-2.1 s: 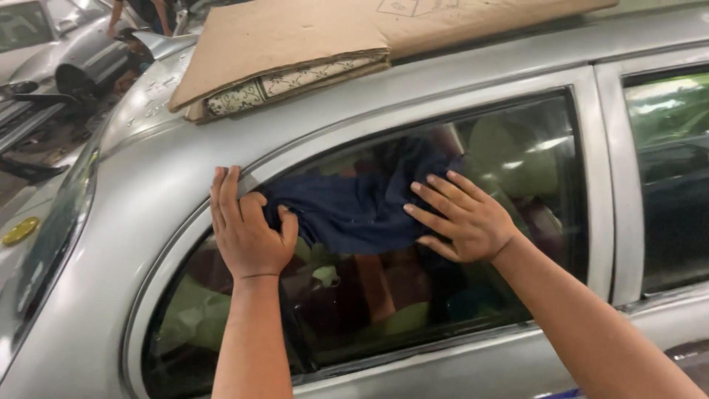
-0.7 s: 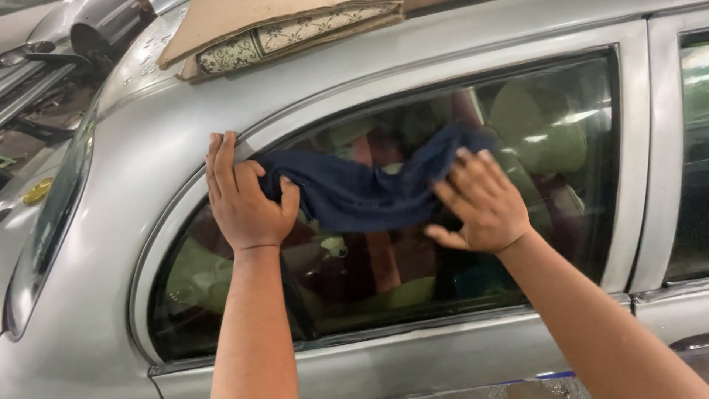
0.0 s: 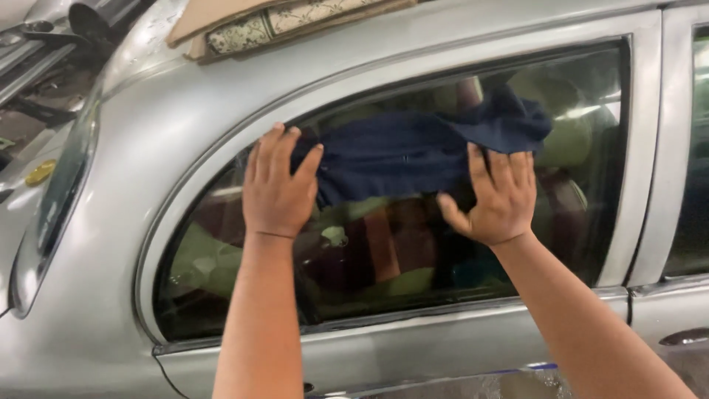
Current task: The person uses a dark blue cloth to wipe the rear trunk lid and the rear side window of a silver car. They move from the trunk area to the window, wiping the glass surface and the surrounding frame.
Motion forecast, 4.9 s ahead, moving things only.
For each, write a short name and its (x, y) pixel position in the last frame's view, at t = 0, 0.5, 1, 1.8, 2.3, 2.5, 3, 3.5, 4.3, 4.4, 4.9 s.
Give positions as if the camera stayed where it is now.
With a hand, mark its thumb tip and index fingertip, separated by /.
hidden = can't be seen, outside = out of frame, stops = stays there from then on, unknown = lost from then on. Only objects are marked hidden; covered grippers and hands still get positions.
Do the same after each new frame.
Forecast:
dark blue cloth: (415, 153) (410, 185) (411, 187) (437, 171) (424, 188) (421, 190) (411, 202) (388, 235) (376, 247) (387, 247) (487, 247)
left hand: (308, 161)/(320, 147) (330, 178)/(329, 148) (331, 182)/(328, 151) (330, 182)/(326, 152) (329, 182)/(327, 151) (328, 181)/(327, 151) (330, 183)/(329, 158) (332, 183)/(335, 166) (329, 184)/(334, 179) (330, 185)/(333, 182) (401, 257)/(419, 232)
right hand: (437, 201)/(467, 146) (432, 231)/(445, 194) (452, 206)/(449, 200) (470, 195)/(463, 181) (465, 207)/(468, 210) (461, 214)/(462, 216) (458, 225)/(472, 224) (421, 281)/(433, 281) (400, 307)/(403, 292) (424, 299)/(429, 286) (569, 200)/(598, 232)

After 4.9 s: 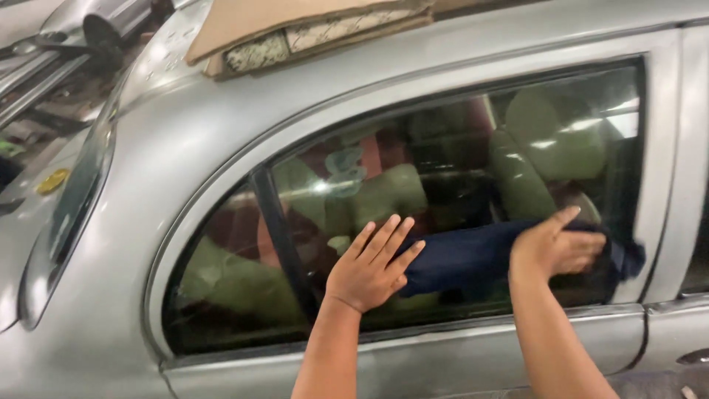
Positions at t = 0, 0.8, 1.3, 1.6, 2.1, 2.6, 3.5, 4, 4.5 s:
dark blue cloth: (493, 257) (404, 165) (346, 210) (365, 193) (514, 199) (480, 281) (387, 169) (519, 170) (511, 171)
left hand: (406, 266)/(424, 241) (414, 273)/(421, 238) (411, 272)/(407, 245) (414, 276)/(418, 240) (412, 273)/(423, 237) (416, 277)/(429, 244) (412, 278)/(413, 243) (456, 239)/(430, 183) (489, 210)/(495, 194)
right hand: (575, 211)/(605, 242) (357, 190)/(370, 144) (331, 263)/(303, 230) (338, 236)/(326, 188) (534, 140)/(571, 121) (491, 268)/(521, 259) (349, 174)/(361, 133) (522, 121)/(575, 99) (571, 126)/(588, 115)

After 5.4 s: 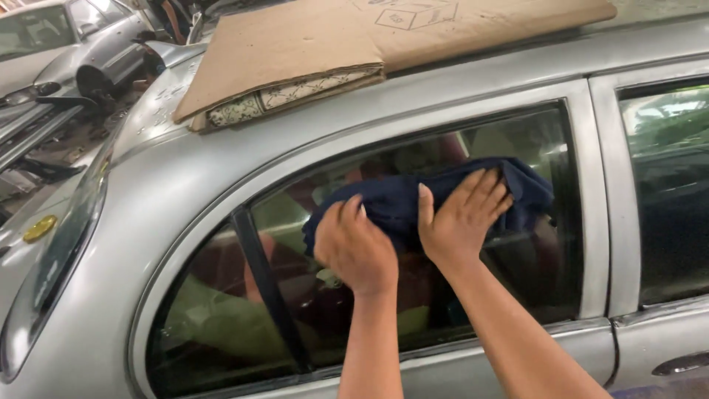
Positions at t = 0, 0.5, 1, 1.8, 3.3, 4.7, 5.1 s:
dark blue cloth: (421, 208) (423, 169) (515, 134) (564, 226) (359, 336) (258, 201) (244, 225)
left hand: (361, 213)/(356, 195) (402, 194)/(403, 168) (504, 166)/(515, 128) (543, 256)/(571, 226) (336, 371)/(335, 341) (252, 263)/(226, 199) (228, 242)/(217, 208)
right hand: (420, 189)/(480, 171) (419, 179)/(444, 145) (514, 155)/(530, 123) (550, 255)/(573, 232) (356, 355)/(371, 331) (260, 205)/(273, 168) (241, 259)/(255, 224)

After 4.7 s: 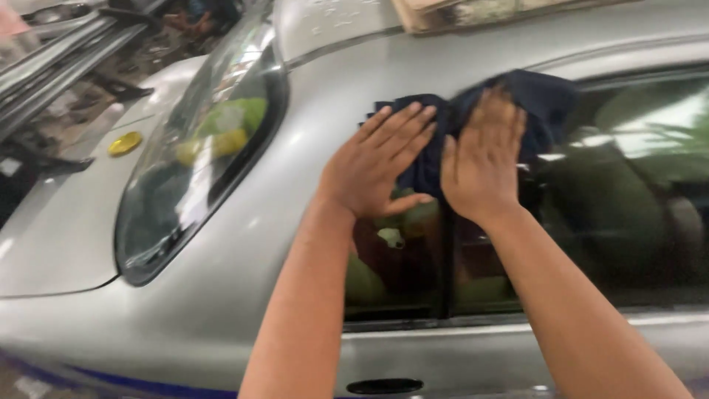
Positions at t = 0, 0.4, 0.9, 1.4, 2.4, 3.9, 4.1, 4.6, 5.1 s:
dark blue cloth: (460, 131) (437, 156) (452, 140) (433, 190) (426, 96) (364, 76) (365, 80) (397, 174) (392, 221)
left hand: (436, 200)/(437, 122) (422, 173)/(415, 132) (411, 167)/(408, 120) (401, 164)/(403, 129) (394, 152)/(389, 105) (349, 118)/(327, 72) (346, 124)/(323, 79) (377, 224)/(362, 172) (375, 260)/(366, 216)
right hand: (448, 138)/(482, 95) (417, 196)/(444, 158) (447, 162)/(488, 115) (440, 246)/(463, 209) (415, 121)/(414, 72) (355, 88)/(348, 52) (355, 94)/(353, 58) (387, 191)/(392, 145) (388, 231)/(394, 192)

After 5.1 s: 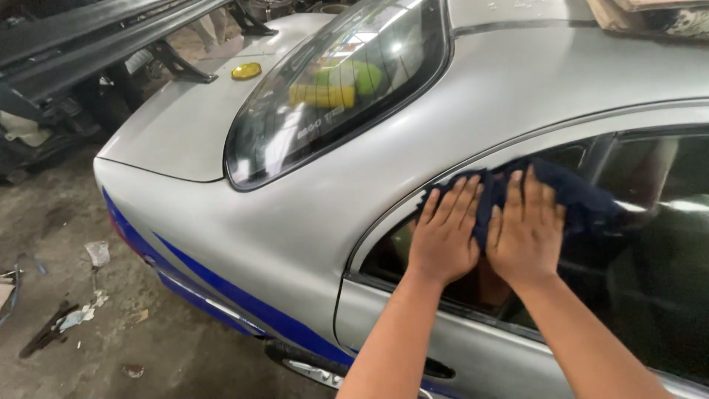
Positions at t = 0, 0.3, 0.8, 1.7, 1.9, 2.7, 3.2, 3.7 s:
dark blue cloth: (504, 199) (429, 233) (394, 283) (533, 172) (569, 117) (582, 54) (598, 69) (662, 76)
left hand: (472, 230)/(482, 185) (408, 270)/(406, 231) (388, 307)/(377, 276) (515, 204)/(500, 156) (548, 144)/(528, 95) (558, 83)/(549, 33) (553, 87)/(544, 38) (584, 96)/(565, 41)
right hand: (494, 208)/(517, 173) (421, 254)/(422, 217) (393, 310)/(384, 278) (524, 192)/(552, 150) (558, 135)/(579, 87) (575, 63)/(586, 39) (565, 72)/(629, 44) (657, 84)/outside

